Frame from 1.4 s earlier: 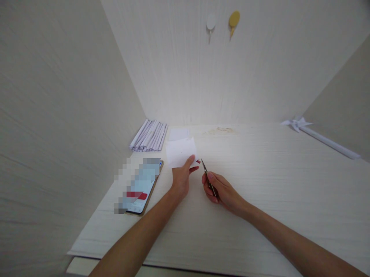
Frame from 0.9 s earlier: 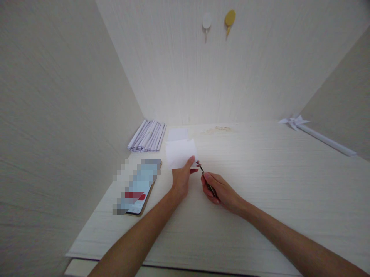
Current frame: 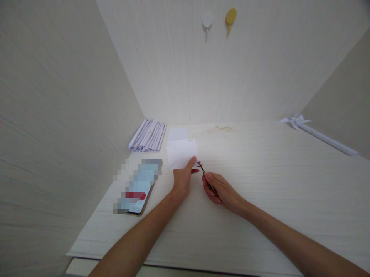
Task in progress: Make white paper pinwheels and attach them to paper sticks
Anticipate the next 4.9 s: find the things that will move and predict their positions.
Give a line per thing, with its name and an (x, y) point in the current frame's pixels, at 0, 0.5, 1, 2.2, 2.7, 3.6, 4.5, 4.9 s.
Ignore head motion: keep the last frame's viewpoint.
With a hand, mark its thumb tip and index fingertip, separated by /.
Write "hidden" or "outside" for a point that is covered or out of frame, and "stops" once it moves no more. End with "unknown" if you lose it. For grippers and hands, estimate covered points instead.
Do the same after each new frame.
white paper square with diagonal cuts: (182, 153) (182, 153) (183, 152) (184, 151) (186, 152) (204, 154) (197, 154) (198, 154)
small metal thread snips: (208, 182) (208, 182) (208, 181) (208, 181) (215, 165) (238, 158) (217, 167) (219, 165)
left hand: (197, 157)/(194, 156) (196, 158)/(193, 157) (195, 157)/(192, 154) (196, 157)/(193, 155) (199, 158)/(195, 155) (206, 162)/(204, 165) stops
right hand: (203, 172)/(206, 185) (203, 173)/(206, 185) (203, 172)/(205, 185) (203, 172)/(207, 186) (206, 170)/(209, 176) (223, 159)/(226, 163) (203, 174)/(207, 176) (205, 171)/(209, 175)

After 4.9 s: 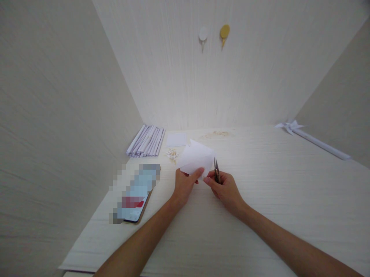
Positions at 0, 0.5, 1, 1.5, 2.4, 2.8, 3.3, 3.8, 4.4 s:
white paper square with diagonal cuts: (195, 159) (197, 160) (197, 160) (197, 160) (197, 162) (189, 160) (182, 158) stops
small metal thread snips: (217, 171) (216, 171) (216, 170) (216, 171) (217, 169) (215, 168) (206, 186) (206, 185) (205, 183)
left hand: (204, 168)/(200, 171) (204, 169)/(202, 172) (205, 169)/(201, 171) (205, 169)/(201, 171) (206, 169)/(203, 173) (198, 165)/(198, 170) (193, 161)/(195, 164) stops
right hand: (203, 177)/(207, 181) (204, 175)/(209, 183) (204, 176)/(210, 183) (203, 176)/(209, 182) (206, 173)/(209, 180) (207, 172)/(205, 177) (201, 178)/(204, 194) (201, 179)/(206, 194) (201, 179)/(209, 194)

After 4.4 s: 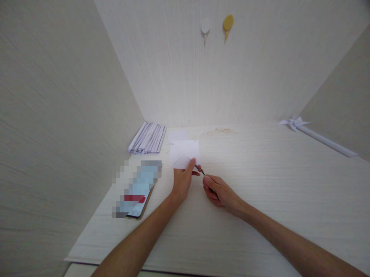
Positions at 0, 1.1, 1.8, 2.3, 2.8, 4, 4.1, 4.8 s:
small metal thread snips: (206, 179) (208, 181) (208, 182) (209, 183) (209, 183) (210, 176) (211, 175) (219, 151)
right hand: (203, 175)/(210, 191) (203, 175)/(209, 189) (204, 176)/(210, 189) (204, 175)/(210, 189) (204, 176)/(210, 190) (204, 175)/(210, 186) (206, 172)/(206, 182) (221, 154)/(218, 157)

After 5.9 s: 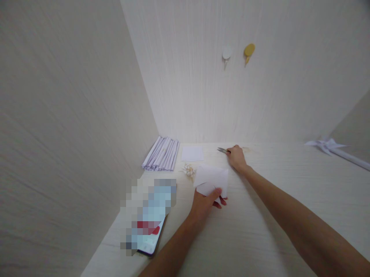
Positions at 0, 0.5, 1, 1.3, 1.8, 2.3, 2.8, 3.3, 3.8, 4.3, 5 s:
white paper square with diagonal cuts: (211, 182) (211, 183) (210, 182) (208, 181) (208, 181) (213, 182) (212, 180) (210, 181) (203, 179) (211, 180) (214, 178)
left hand: (221, 188)/(222, 192) (222, 189)/(222, 193) (221, 189)/(222, 192) (219, 187)/(220, 190) (221, 189)/(218, 191) (224, 191)/(221, 192) (223, 191)/(219, 189) (220, 188)/(218, 189) (215, 184)/(212, 185) (223, 188)/(218, 191) (224, 190)/(217, 193)

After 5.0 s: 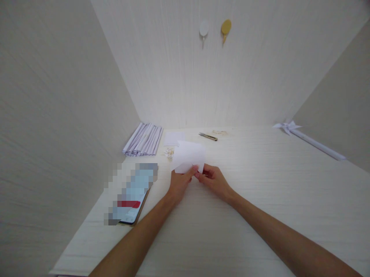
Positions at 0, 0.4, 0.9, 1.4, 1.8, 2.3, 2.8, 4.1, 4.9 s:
left hand: (197, 165)/(192, 169) (187, 159)/(187, 161) (196, 166)/(195, 166) (196, 166)/(194, 166) (195, 165)/(192, 165) (195, 165)/(192, 164) (193, 164)/(189, 164) (197, 166)/(195, 162) (191, 162)/(187, 159)
right hand: (194, 173)/(197, 176) (199, 167)/(204, 173) (199, 167)/(202, 175) (196, 172)/(199, 177) (195, 174)/(197, 177) (195, 175)/(199, 177) (197, 176)/(198, 177) (197, 168)/(201, 176) (194, 178)/(196, 179)

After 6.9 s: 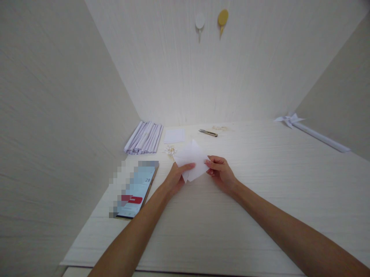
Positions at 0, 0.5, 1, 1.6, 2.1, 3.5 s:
white paper square with diagonal cuts: (191, 161) (188, 157) (187, 156) (181, 154) (187, 156) (169, 150)
left hand: (196, 164)/(196, 154) (194, 160)/(190, 151) (192, 159)/(189, 151) (187, 156)/(184, 152) (192, 159)/(188, 152) (174, 156)/(172, 154)
right hand: (205, 161)/(212, 169) (195, 168)/(197, 176) (193, 173)/(195, 176) (193, 176)/(195, 177) (191, 175)/(193, 176) (196, 175)/(199, 177)

